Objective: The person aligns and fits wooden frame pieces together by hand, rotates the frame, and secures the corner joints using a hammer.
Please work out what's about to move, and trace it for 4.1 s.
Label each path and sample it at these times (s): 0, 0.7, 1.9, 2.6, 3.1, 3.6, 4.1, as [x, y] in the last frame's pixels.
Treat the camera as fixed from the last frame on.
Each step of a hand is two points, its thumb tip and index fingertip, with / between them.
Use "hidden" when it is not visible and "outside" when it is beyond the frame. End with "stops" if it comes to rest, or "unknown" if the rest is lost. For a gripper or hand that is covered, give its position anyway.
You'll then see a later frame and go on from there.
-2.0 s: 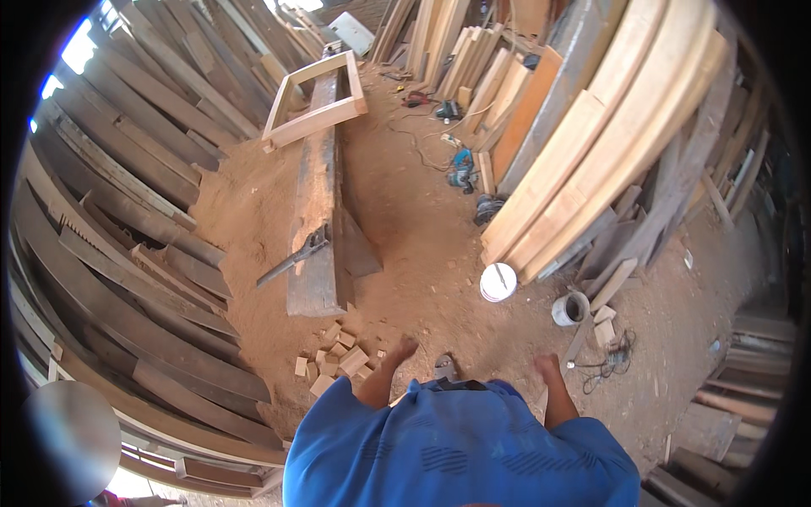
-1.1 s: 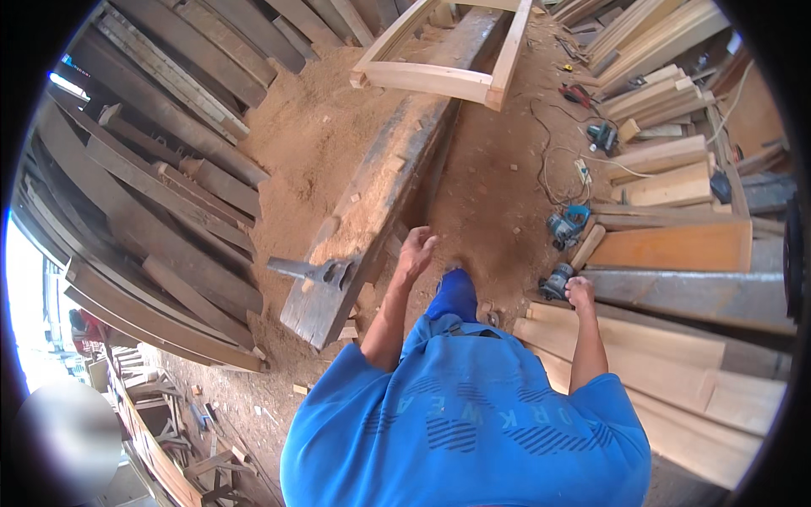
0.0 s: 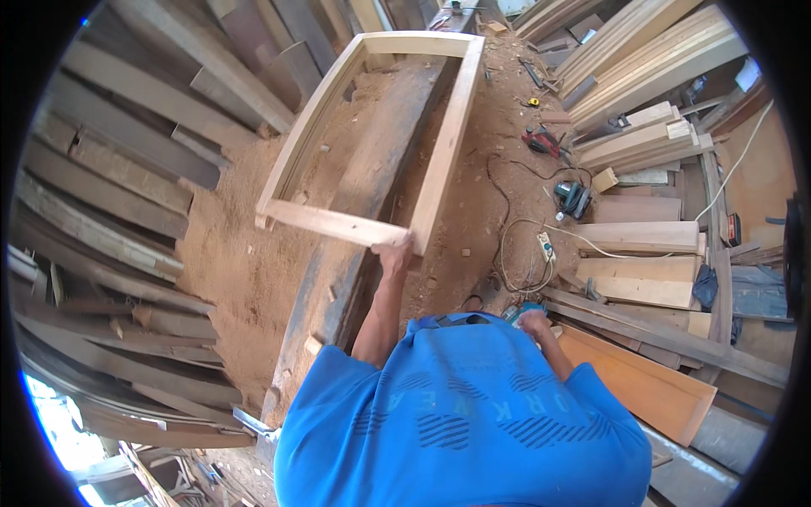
rectangular light wooden frame: [378, 137] [381, 138] [393, 80] [391, 70] [389, 81] [401, 83] [410, 99]
left hand: [409, 233]/[380, 240] [347, 249]/[326, 265] [470, 81]/[459, 91] [474, 67]/[479, 88] [486, 65]/[485, 85] [478, 75]/[462, 85] [462, 107]/[481, 136]
right hand: [522, 321]/[523, 323] [530, 196]/[528, 199] [462, 58]/[465, 59] [466, 60]/[473, 64] [470, 56]/[472, 58] [435, 56]/[423, 51] [422, 70]/[417, 69]

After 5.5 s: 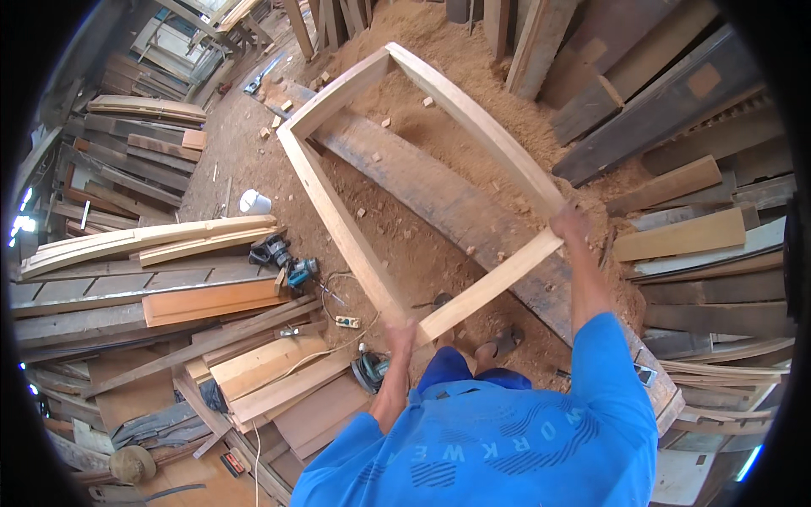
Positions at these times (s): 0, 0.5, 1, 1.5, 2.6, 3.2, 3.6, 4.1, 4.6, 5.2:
rectangular light wooden frame: [418, 190] [449, 203] [428, 199] [432, 204] [404, 184] [387, 187] [379, 181] [390, 185] [439, 182] [446, 188]
left hand: [412, 319]/[386, 320] [392, 342]/[375, 328] [339, 257]/[317, 241] [487, 331]/[474, 317] [395, 284]/[367, 301] [315, 266]/[297, 264] [304, 271]/[289, 266] [291, 273]/[279, 264] [313, 197]/[308, 185] [326, 166]/[313, 157]
right hand: [554, 223]/[575, 205] [564, 306]/[585, 294] [507, 314]/[512, 320] [520, 315]/[516, 317] [467, 299]/[478, 304] [439, 254]/[444, 244] [466, 211]/[459, 186] [459, 235]/[455, 221] [463, 277]/[471, 258] [452, 272]/[461, 259]

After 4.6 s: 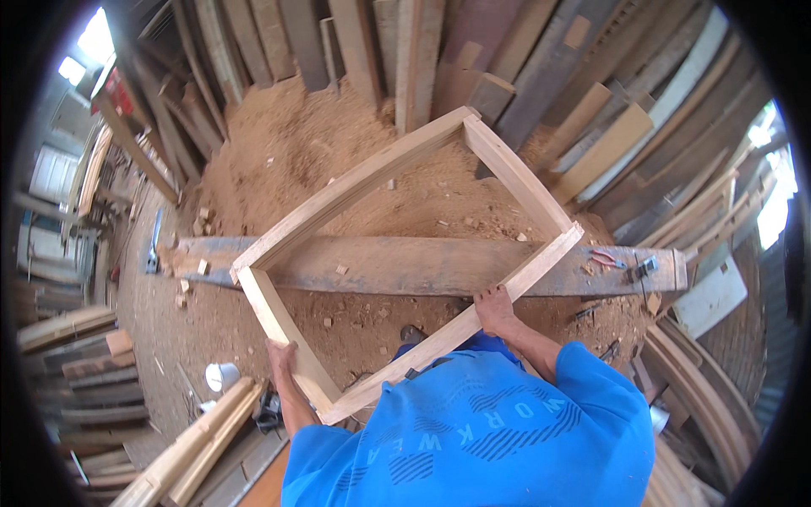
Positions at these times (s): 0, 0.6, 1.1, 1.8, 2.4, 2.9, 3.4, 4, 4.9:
rectangular light wooden frame: [405, 256] [416, 257] [426, 260] [446, 249] [470, 245] [493, 240] [457, 250] [407, 265] [390, 273]
dark hand plane with cross handle: [642, 269] [642, 269] [642, 269] [642, 269] [642, 269] [640, 271] [631, 266] [402, 279] [329, 371]
left hand: [294, 345]/[279, 337] [284, 309]/[263, 307] [293, 308]/[272, 304] [391, 313]/[382, 293] [500, 316]/[497, 303] [575, 267]/[560, 268] [510, 317]/[500, 301] [337, 379]/[317, 372] [305, 333]/[289, 325]
right hand: [489, 316]/[482, 298] [478, 319]/[476, 305] [493, 340]/[490, 322] [505, 315]/[505, 295] [629, 298]/[646, 294] [633, 268]/[638, 273] [626, 272]/[635, 266] [418, 277]/[413, 267] [354, 367]/[319, 346]

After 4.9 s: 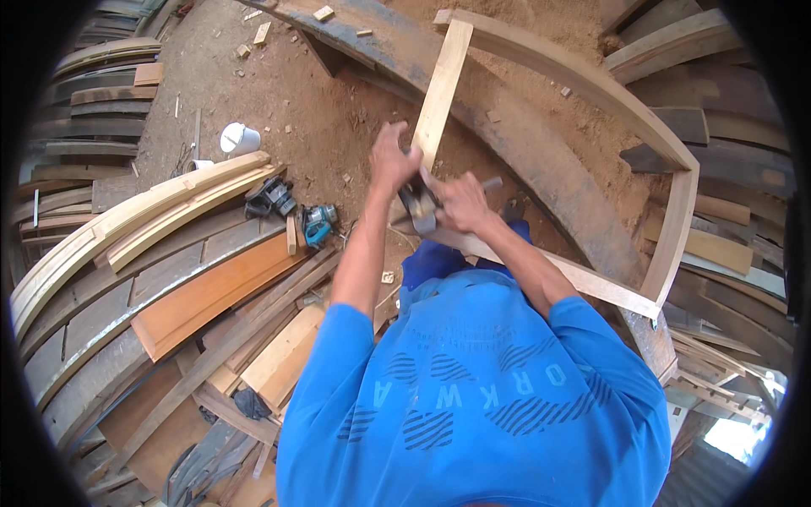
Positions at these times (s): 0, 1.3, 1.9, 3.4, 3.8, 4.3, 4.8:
rectangular light wooden frame: [551, 165] [557, 164] [557, 181] [626, 224] [619, 209] [606, 197] [616, 222]
dark hand plane with cross handle: [417, 203] [546, 142] [616, 309] [648, 348] stops
left hand: [414, 147]/[402, 126] [418, 139]/[393, 103] [413, 179]/[392, 161] [616, 309]/[636, 293] [622, 312]/[638, 294] [581, 295]/[593, 274] [589, 313]/[602, 292]
right hand: [441, 216]/[423, 170] [550, 153]/[571, 129] [624, 321]/[610, 315] [643, 349]/[647, 355] [645, 328]/[651, 324] [636, 290]/[646, 294] [628, 301]/[634, 306]

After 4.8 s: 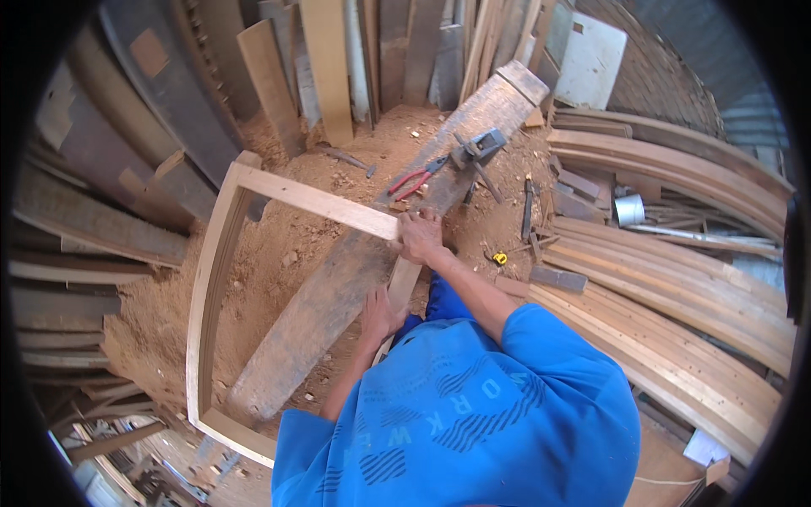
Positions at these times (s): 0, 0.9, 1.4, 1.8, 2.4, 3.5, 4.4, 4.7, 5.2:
rectangular light wooden frame: [298, 311] [304, 292] [304, 308] [292, 322] [296, 344] [286, 348] [314, 345] [315, 346] [307, 326]
left hand: [408, 309]/[386, 286] [362, 251]/[353, 267] [364, 240]/[363, 250] [406, 230]/[392, 245] [405, 307]/[367, 310] [363, 401]/[347, 396] [403, 379]/[380, 379] [414, 358]/[374, 366] [361, 406]/[337, 427]
right hand: [394, 245]/[405, 220] [517, 254]/[518, 257] [505, 254]/[507, 258] [479, 215]/[480, 219] [446, 208]/[447, 211] [409, 229]/[416, 238] [417, 200]/[421, 210] [417, 203]/[420, 211] [423, 212]/[426, 223]

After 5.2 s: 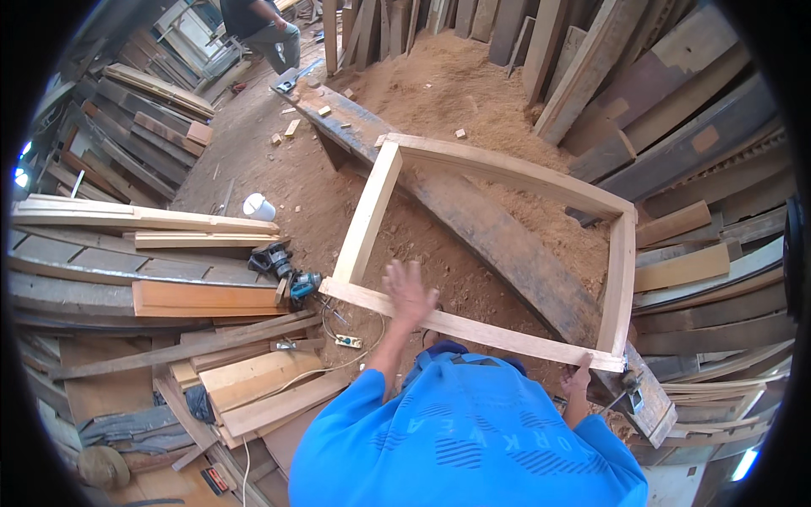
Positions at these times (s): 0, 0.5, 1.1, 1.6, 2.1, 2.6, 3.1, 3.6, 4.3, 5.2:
rectangular light wooden frame: [488, 247] [490, 242] [497, 250] [503, 256] [508, 264] [497, 266] [493, 258] [493, 279] [593, 262] [556, 196]
left hand: [433, 292]/[411, 261] [364, 266]/[346, 253] [357, 267]/[342, 250] [355, 266]/[333, 241] [439, 334]/[445, 312] [433, 335]/[438, 312] [436, 333]/[444, 312] [442, 359]/[449, 330] [429, 183]/[440, 128] [535, 126]/[575, 78]
right hand: [591, 353]/[575, 358] [571, 354]/[554, 355] [563, 352]/[545, 363] [556, 345]/[542, 354] [569, 355]/[559, 345] [571, 363]/[556, 354] [581, 372]/[562, 360] [589, 389]/[579, 371] [704, 285]/[687, 247] [685, 265]/[679, 260]

